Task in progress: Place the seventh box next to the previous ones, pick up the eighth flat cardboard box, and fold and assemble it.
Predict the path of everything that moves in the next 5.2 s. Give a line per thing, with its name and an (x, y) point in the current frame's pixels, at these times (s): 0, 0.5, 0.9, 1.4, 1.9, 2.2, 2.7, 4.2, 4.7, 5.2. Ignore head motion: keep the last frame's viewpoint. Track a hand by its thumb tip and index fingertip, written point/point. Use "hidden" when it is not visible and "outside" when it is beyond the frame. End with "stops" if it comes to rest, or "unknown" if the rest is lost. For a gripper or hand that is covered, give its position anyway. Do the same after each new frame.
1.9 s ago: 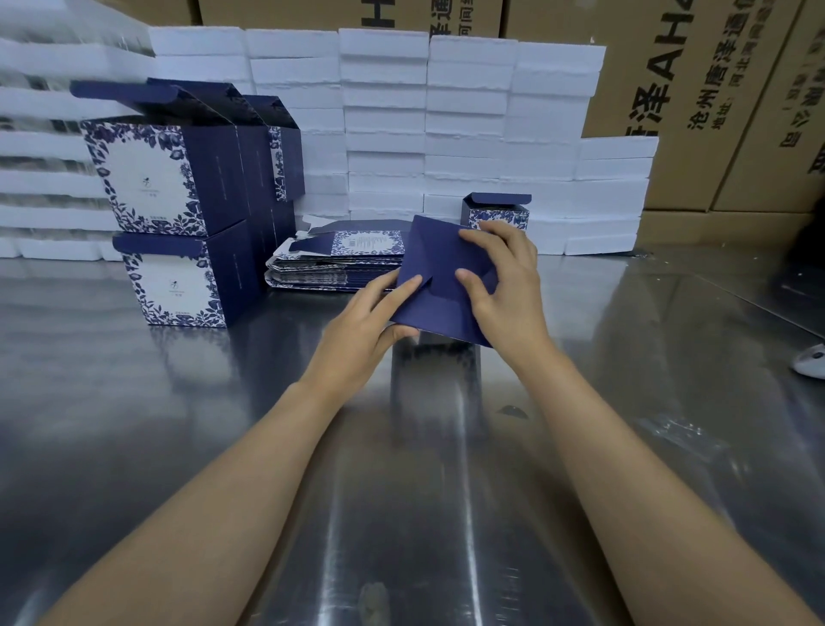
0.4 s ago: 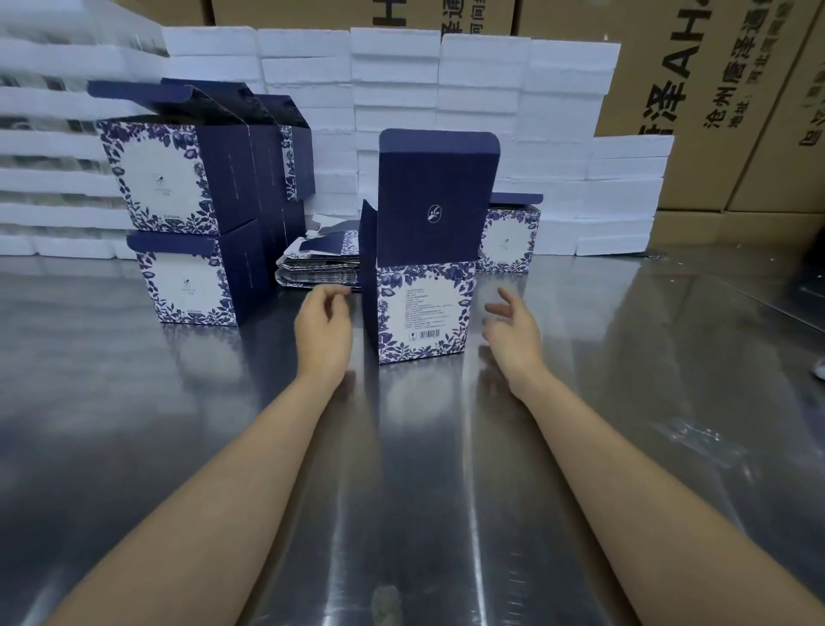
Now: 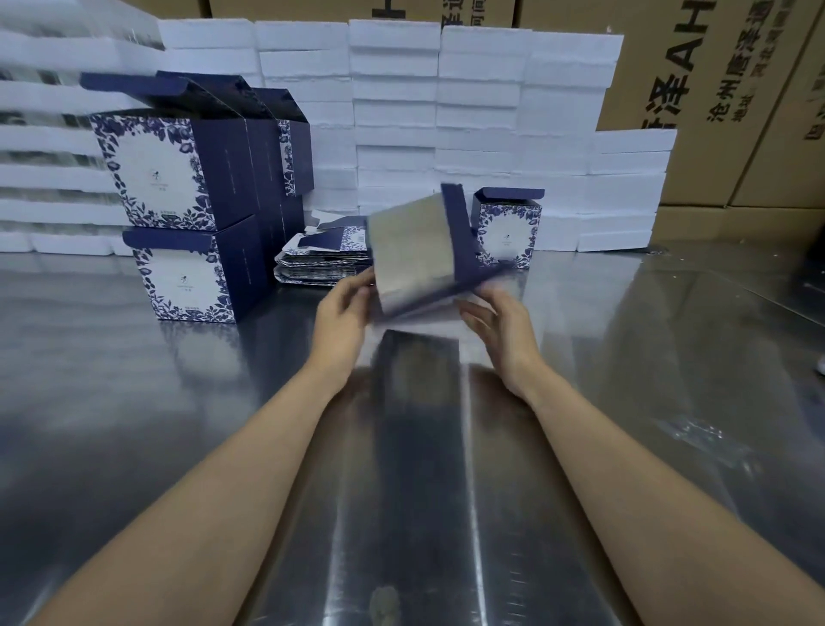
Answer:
navy and white floral cardboard box: (425, 256) (430, 281) (418, 276) (411, 313) (408, 317) (423, 320) (405, 308) (428, 324) (414, 327) (398, 330)
left hand: (369, 292)/(381, 280) (391, 296)/(391, 287) (344, 267)/(349, 279) (333, 272)/(330, 244) (349, 265)/(349, 244) (361, 262)/(397, 278) (339, 279)/(316, 263) (369, 264)/(396, 273) (373, 250)/(384, 268) (352, 271)/(348, 225)
right hand: (484, 285)/(462, 288) (462, 292)/(467, 275) (498, 279)/(486, 282) (488, 282)/(496, 248) (473, 273)/(474, 244) (476, 264)/(449, 265) (495, 275)/(491, 260) (495, 264)/(455, 275) (475, 266)/(444, 264) (448, 274)/(437, 269)

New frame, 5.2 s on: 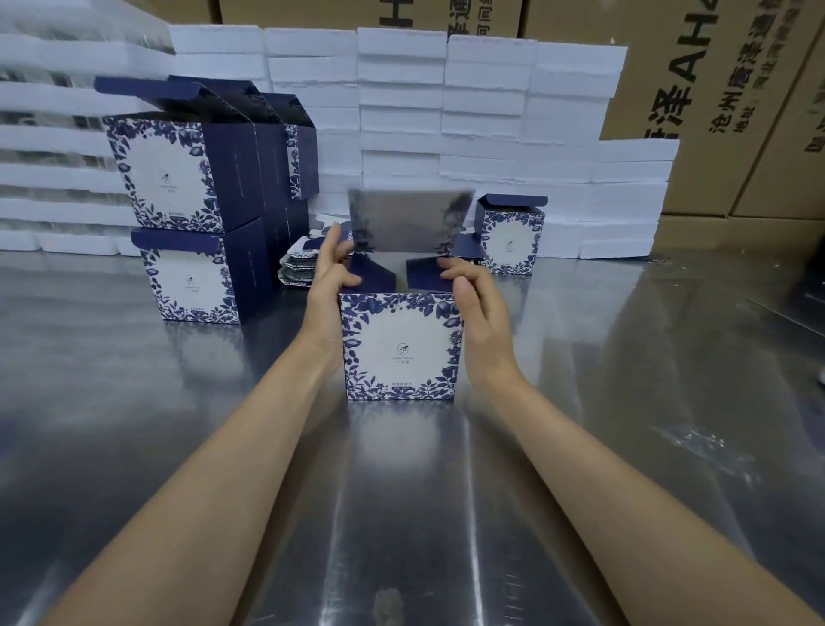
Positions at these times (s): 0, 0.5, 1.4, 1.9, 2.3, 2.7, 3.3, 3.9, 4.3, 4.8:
navy and white floral cardboard box: (402, 334) (424, 328) (426, 324) (413, 325) (408, 316) (401, 320) (415, 323) (422, 322) (418, 323) (441, 318)
left hand: (358, 274)/(354, 229) (355, 248)/(388, 250) (406, 272)/(415, 283) (382, 269)/(398, 275) (361, 238)/(377, 245) (369, 253)/(362, 240) (386, 265)/(375, 241) (437, 280)/(441, 290) (391, 262)/(404, 280) (411, 288)/(411, 261)
right hand: (453, 279)/(442, 274) (490, 277)/(457, 267) (468, 273)/(451, 282) (491, 283)/(463, 272) (432, 293)/(419, 279) (435, 294)/(422, 281) (477, 302)/(472, 259) (471, 322)/(439, 281) (467, 304)/(444, 283) (459, 301)/(470, 265)

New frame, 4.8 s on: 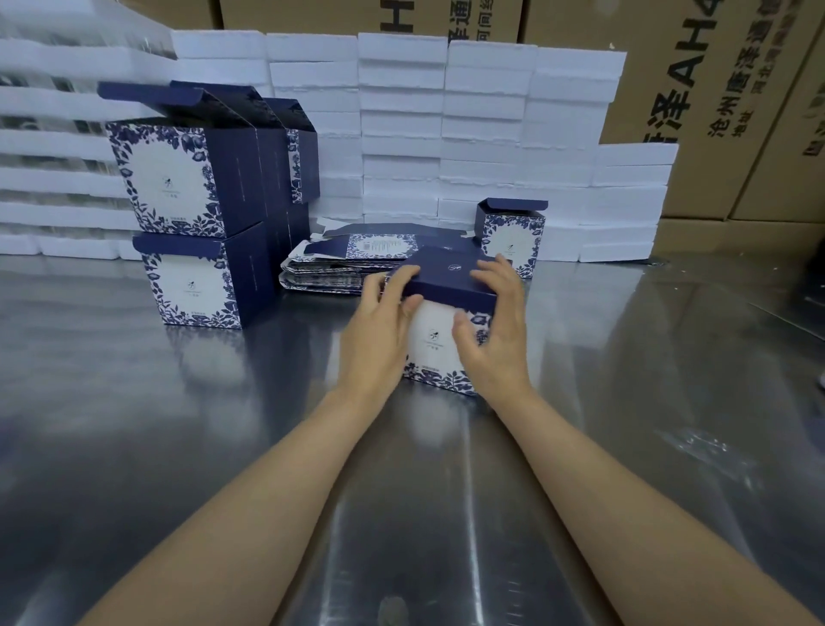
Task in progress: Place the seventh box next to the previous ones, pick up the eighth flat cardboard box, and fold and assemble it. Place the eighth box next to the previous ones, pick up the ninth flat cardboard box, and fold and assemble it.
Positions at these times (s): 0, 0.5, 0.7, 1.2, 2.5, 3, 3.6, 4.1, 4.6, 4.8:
navy and white floral cardboard box: (443, 323) (535, 285) (542, 271) (536, 258) stops
navy and white floral cardboard box: (382, 244) (382, 244) (382, 244) (382, 244) (382, 244) (380, 245) (385, 243) (360, 231) (426, 245) (430, 255)
left hand: (413, 293)/(413, 266) (522, 279)/(523, 242) (530, 275)/(525, 233) (525, 271)/(524, 234) (413, 328)/(427, 319) (422, 325)/(434, 310) (427, 314)/(433, 321) (355, 263)/(288, 260) (346, 272)/(359, 275) (356, 276)/(379, 295)
right hand: (461, 306)/(472, 269) (566, 266)/(576, 243) (568, 252)/(571, 232) (558, 249)/(566, 219) (434, 291)/(430, 259) (422, 278)/(414, 253) (443, 276)/(437, 242) (491, 294)/(484, 252) (495, 281)/(514, 203) (493, 283)/(511, 206)

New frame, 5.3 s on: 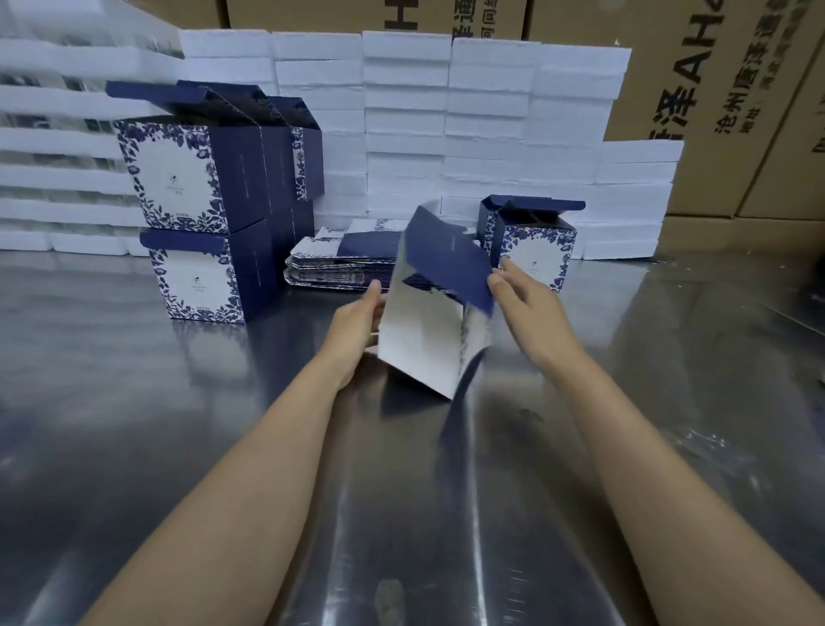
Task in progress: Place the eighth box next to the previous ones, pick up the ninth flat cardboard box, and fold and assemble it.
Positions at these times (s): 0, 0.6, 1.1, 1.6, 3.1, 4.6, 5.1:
navy and white floral cardboard box: (436, 299) (427, 354) (426, 351) (420, 308) (411, 246) (458, 254) (446, 258)
left hand: (379, 280)/(399, 300) (401, 305)/(413, 298) (388, 332)/(362, 316) (356, 283)/(342, 267) (358, 265)/(352, 252) (397, 286)/(394, 261) (390, 276)/(385, 242)
right hand: (489, 278)/(484, 266) (423, 358)/(413, 333) (453, 340)/(496, 320) (480, 314)/(494, 292) (487, 313)/(467, 303) (495, 269)/(520, 252) (497, 269)/(504, 293)

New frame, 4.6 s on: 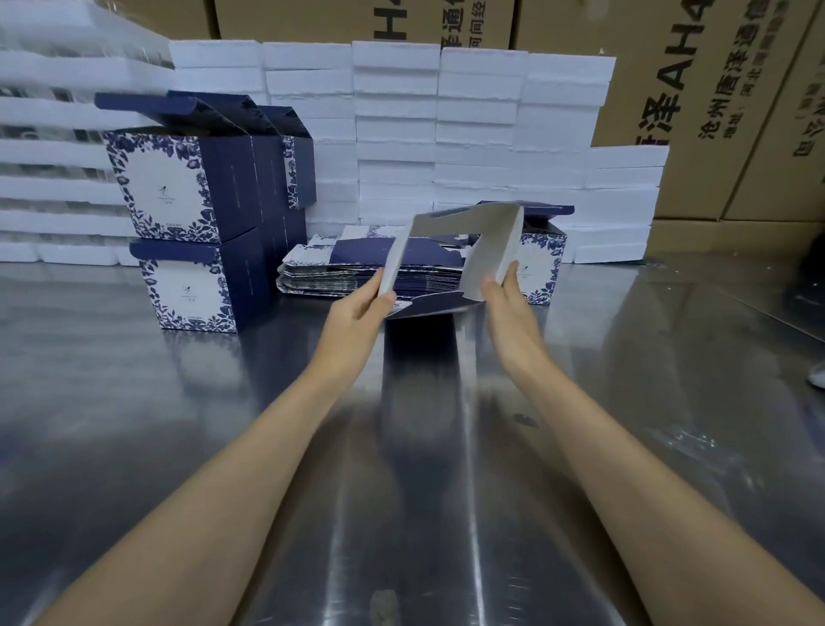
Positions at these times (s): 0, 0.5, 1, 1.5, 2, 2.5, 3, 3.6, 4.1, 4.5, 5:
navy and white floral cardboard box: (449, 261) (436, 265) (422, 280) (427, 293) (425, 283) (420, 289) (418, 258) (450, 274) (429, 273) stops
left hand: (389, 294)/(386, 268) (382, 283)/(376, 250) (370, 286)/(369, 231) (370, 272)/(385, 269) (341, 250)/(380, 249) (379, 279)/(360, 260) (389, 268)/(358, 232) (444, 308)/(450, 229) (405, 287)/(417, 272) (416, 290)/(412, 267) (419, 297)/(378, 241)
right hand: (486, 275)/(511, 258) (488, 275)/(495, 298) (481, 277)/(490, 309) (486, 274)/(489, 225) (470, 272)/(483, 230) (481, 268)/(482, 238) (472, 269)/(475, 233) (462, 292)/(503, 222) (493, 315)/(470, 244) (476, 312)/(472, 238) (461, 293)/(487, 234)

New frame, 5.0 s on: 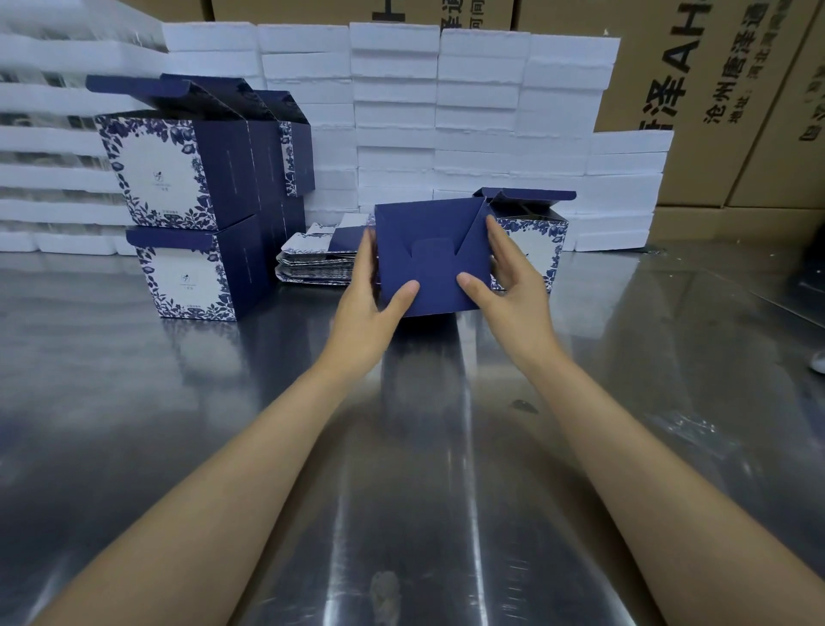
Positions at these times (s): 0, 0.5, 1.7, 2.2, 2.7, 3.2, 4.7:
navy and white floral cardboard box: (433, 257) (427, 271) (426, 220) (423, 289) (412, 306) (422, 312) (428, 335)
left hand: (418, 283)/(377, 227) (413, 289)/(374, 237) (336, 237)/(368, 224) (368, 301)/(344, 284) (366, 251)/(357, 216) (357, 237)/(391, 248) (363, 249)/(371, 285)
right hand: (461, 279)/(488, 219) (453, 295)/(478, 230) (472, 279)/(480, 222) (482, 322)/(466, 298) (461, 280)/(463, 241) (491, 252)/(456, 263) (497, 264)/(475, 294)

